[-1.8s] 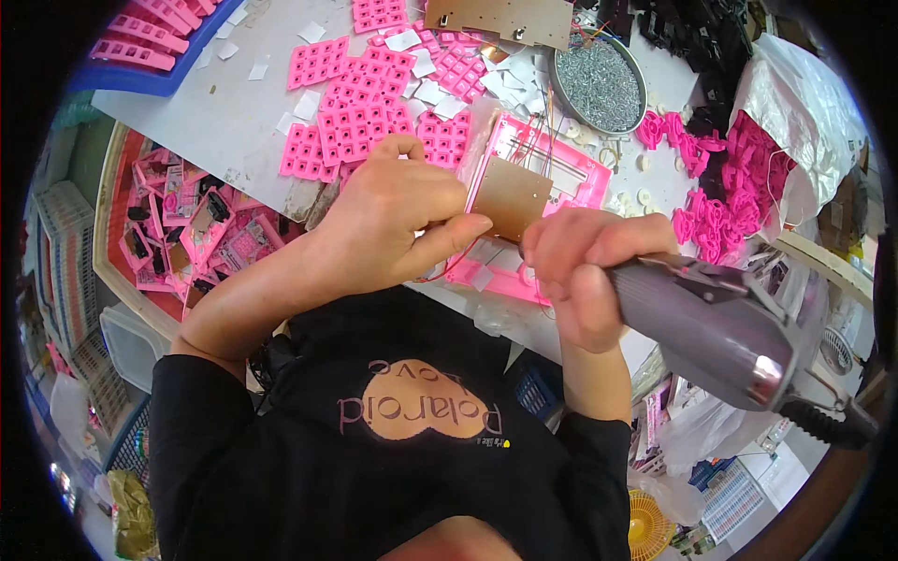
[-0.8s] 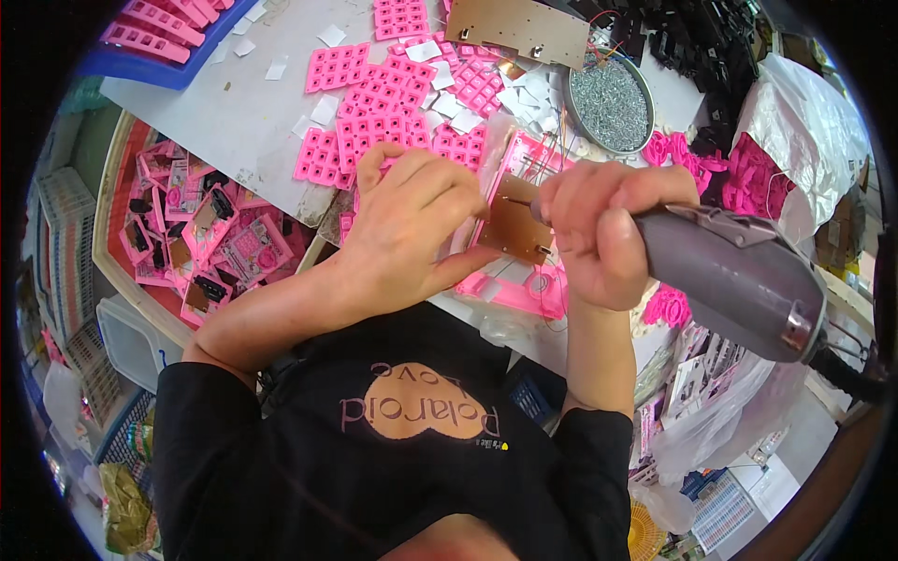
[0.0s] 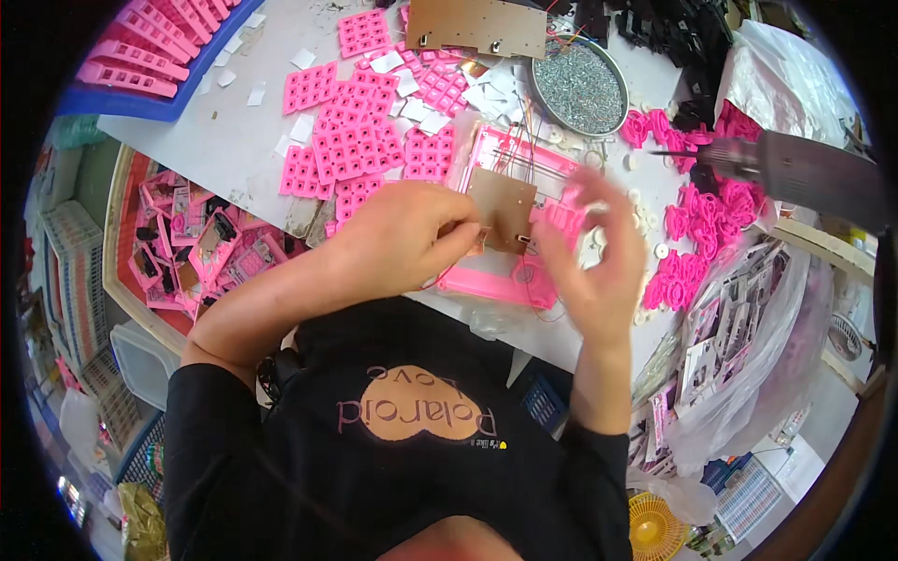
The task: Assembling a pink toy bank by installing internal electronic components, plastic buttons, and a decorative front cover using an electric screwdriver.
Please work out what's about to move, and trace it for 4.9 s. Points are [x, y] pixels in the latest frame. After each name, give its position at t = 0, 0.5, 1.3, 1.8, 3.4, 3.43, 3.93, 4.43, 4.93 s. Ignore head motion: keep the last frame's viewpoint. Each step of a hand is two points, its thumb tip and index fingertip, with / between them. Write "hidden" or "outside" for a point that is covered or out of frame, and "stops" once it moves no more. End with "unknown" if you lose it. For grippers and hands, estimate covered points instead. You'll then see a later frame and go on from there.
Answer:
thin red wire with small metal contact: [446, 269] [425, 284] [425, 284] [425, 284] [425, 284] [425, 284] [425, 284] [437, 251] [450, 243]
left hand: [470, 237]/[460, 235] [477, 251]/[470, 257] [468, 263]/[469, 255] [464, 262]/[464, 252] [476, 252]/[489, 233] [476, 254]/[488, 236] [466, 195]/[467, 152] [418, 277]/[423, 249] [430, 236]/[454, 217]
right hand: [541, 226]/[576, 174] [496, 249]/[501, 240] [494, 261]/[501, 230] [495, 262]/[504, 231] [485, 274]/[486, 257] [485, 274]/[485, 257] [497, 298]/[477, 264] [490, 293]/[485, 254] [471, 291]/[468, 249]

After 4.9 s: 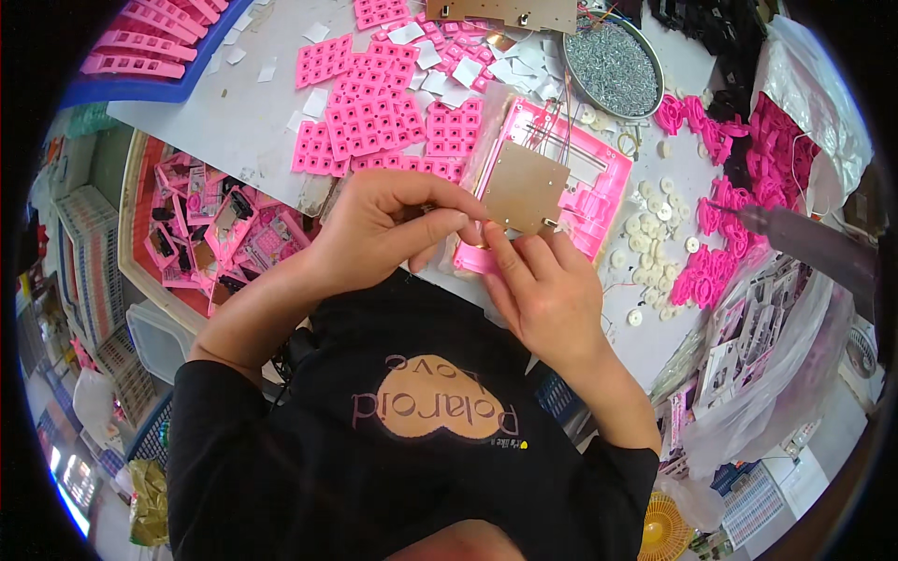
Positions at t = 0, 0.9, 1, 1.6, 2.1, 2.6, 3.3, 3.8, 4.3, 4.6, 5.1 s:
thin red wire with small metal contact: [471, 224] [556, 274] [557, 285] stops
left hand: [450, 217]/[476, 197] [524, 271]/[529, 264] [527, 278]/[537, 264] [500, 289]/[516, 280] [501, 291]/[544, 286] [509, 300]/[555, 287] [550, 125]/[552, 114] [549, 140]/[558, 132] [553, 170]/[559, 160] [555, 179]/[559, 174] [551, 153]/[552, 146]
right hand: [493, 276]/[490, 231] [542, 292]/[566, 261] [549, 292]/[559, 264] [555, 296]/[566, 289] [556, 293]/[566, 280] [587, 230]/[593, 206] [555, 200]/[554, 170] [590, 172]/[591, 155] [565, 229]/[565, 212] [561, 224]/[568, 211] [585, 224]/[595, 213]

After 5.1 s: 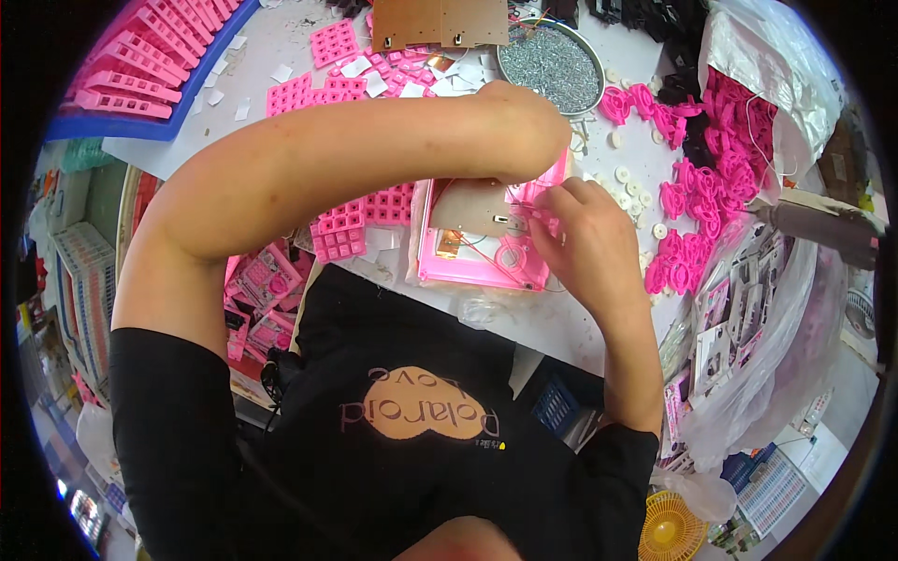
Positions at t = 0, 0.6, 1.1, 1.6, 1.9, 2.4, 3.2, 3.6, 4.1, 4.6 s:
small black switch with thin wires: hidden hidden hidden hidden hidden hidden [501, 141] [502, 167] [488, 182] [485, 195]
left hand: [498, 159]/[500, 153] [502, 162]/[500, 156] [506, 162]/[502, 155] [510, 165]/[504, 158] [507, 165]/[500, 158] [506, 165]/[507, 159] [491, 146]/[482, 134] [484, 171]/[481, 159] [468, 184]/[476, 173] [467, 198]/[473, 187]
right hand: [538, 221]/[547, 210] [531, 203]/[538, 198] [523, 191]/[530, 180] [531, 217]/[524, 196] [535, 223]/[520, 200] [522, 218]/[517, 185] [533, 177]/[536, 156] [515, 189]/[517, 170] [537, 193]/[535, 151] [592, 16]/[625, 8]

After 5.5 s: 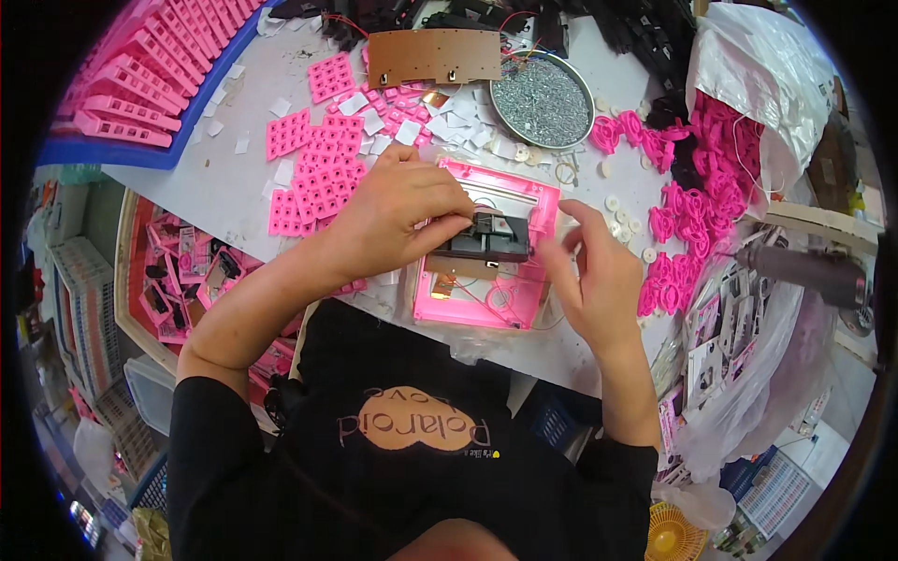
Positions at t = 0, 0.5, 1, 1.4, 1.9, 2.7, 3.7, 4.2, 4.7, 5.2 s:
black plastic roller mechanism: [483, 236] [482, 233] [478, 236] [478, 238] [486, 236] [491, 228] [622, 259] [650, 247] stops
black plastic roller mechanism: hidden hidden hidden hidden hidden hidden hidden [664, 116] [701, 171] [485, 262]
small black switch with thin wires: [474, 220] [478, 217] [481, 214] [483, 212] [489, 211] [488, 207] [474, 192] [471, 199] [476, 201] [467, 205]
left hand: [458, 223]/[461, 215] [452, 225]/[456, 218] [456, 234]/[456, 225] [471, 221]/[464, 210] [469, 213]/[461, 207] [472, 206]/[472, 198] [450, 186]/[462, 181] [452, 205]/[467, 191] [454, 209]/[457, 195] [447, 212]/[452, 199]
right hand: [535, 249]/[554, 212] [507, 258]/[507, 210] [509, 261]/[493, 221] [512, 261]/[490, 223] [514, 263]/[514, 216] [512, 257]/[520, 203] [616, 286]/[645, 265] [671, 145]/[672, 128] [730, 196]/[739, 175] [497, 288]/[505, 214]

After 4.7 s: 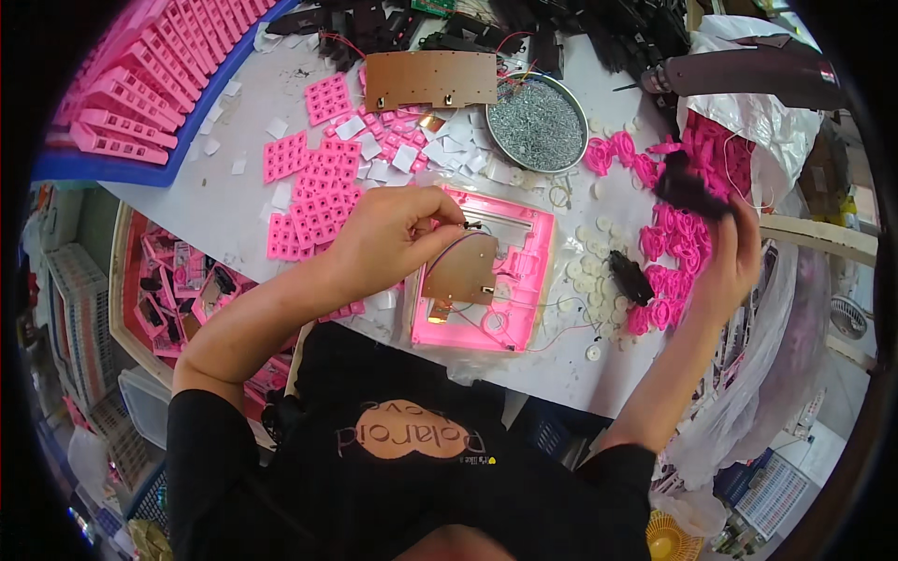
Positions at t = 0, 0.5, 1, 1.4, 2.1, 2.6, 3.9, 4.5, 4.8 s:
black plastic roller mechanism: [692, 191] [481, 286] [485, 289] [543, 286] [630, 276] stops
black plastic roller mechanism: hidden hidden hidden hidden [673, 154] [652, 302] [472, 245] [646, 293] [644, 314]
small black switch with thin wires: [471, 226] [463, 230] [487, 264] [474, 236] [455, 233] [457, 234] [456, 225] [447, 224] [445, 221]
left hand: [450, 234]/[453, 220] [443, 237]/[448, 224] [465, 257]/[470, 248] [451, 235]/[457, 225] [434, 234]/[440, 224] [441, 238]/[444, 226] [433, 230]/[436, 219] [429, 225]/[431, 216] [428, 224]/[430, 214]
right hand: [720, 216]/[730, 194] [492, 311]/[501, 241] [498, 312]/[504, 268] [554, 307]/[569, 270] [667, 161]/[684, 159] [685, 326]/[699, 310] [508, 267]/[500, 216] [648, 317]/[668, 296] [687, 209]/[693, 193]

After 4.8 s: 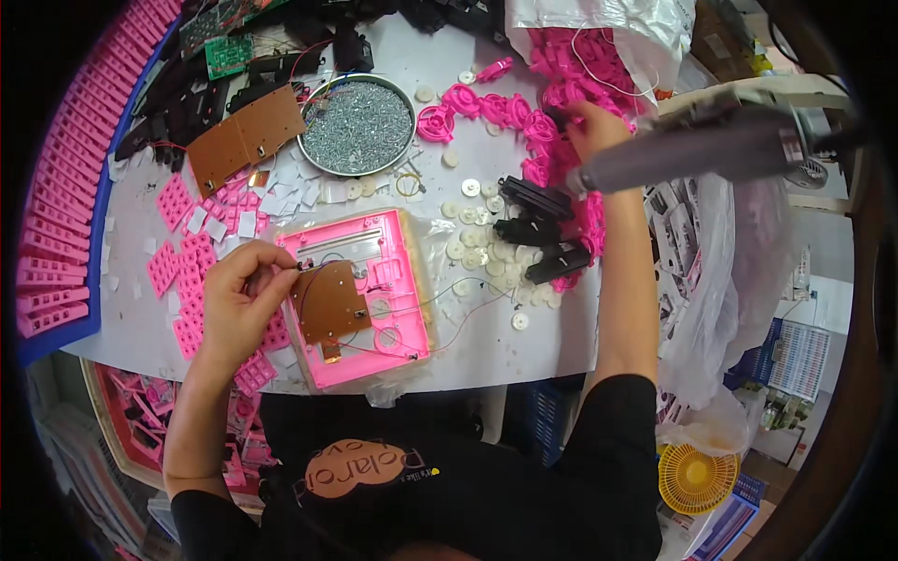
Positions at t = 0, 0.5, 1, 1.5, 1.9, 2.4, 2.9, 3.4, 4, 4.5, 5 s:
black plastic roller mechanism: [558, 118] [604, 137] [497, 250] [470, 272] [388, 299] [359, 309] [354, 316] [340, 315] [326, 321] [325, 325] [333, 318]
small black switch with thin wires: [303, 265] [299, 269] [294, 270] [299, 273] [307, 268] [321, 270] [326, 274] [333, 289] hidden hidden hidden
left hand: [289, 275]/[287, 266] [284, 281]/[280, 271] [282, 278]/[280, 269] [287, 282]/[284, 275] [290, 279]/[290, 270] [301, 285]/[300, 273] [309, 285]/[306, 273] [316, 293]/[317, 283] [321, 303]/[332, 284] [319, 302]/[323, 288] [322, 272]/[325, 253]
right hand: [573, 130]/[573, 112] [622, 158]/[631, 120] [538, 250]/[531, 235] [519, 251]/[503, 271] [434, 306]/[432, 267] [400, 326]/[408, 284] [413, 320]/[398, 285] [399, 323]/[387, 285] [383, 324]/[351, 290] [378, 329]/[333, 296] [388, 329]/[354, 278]

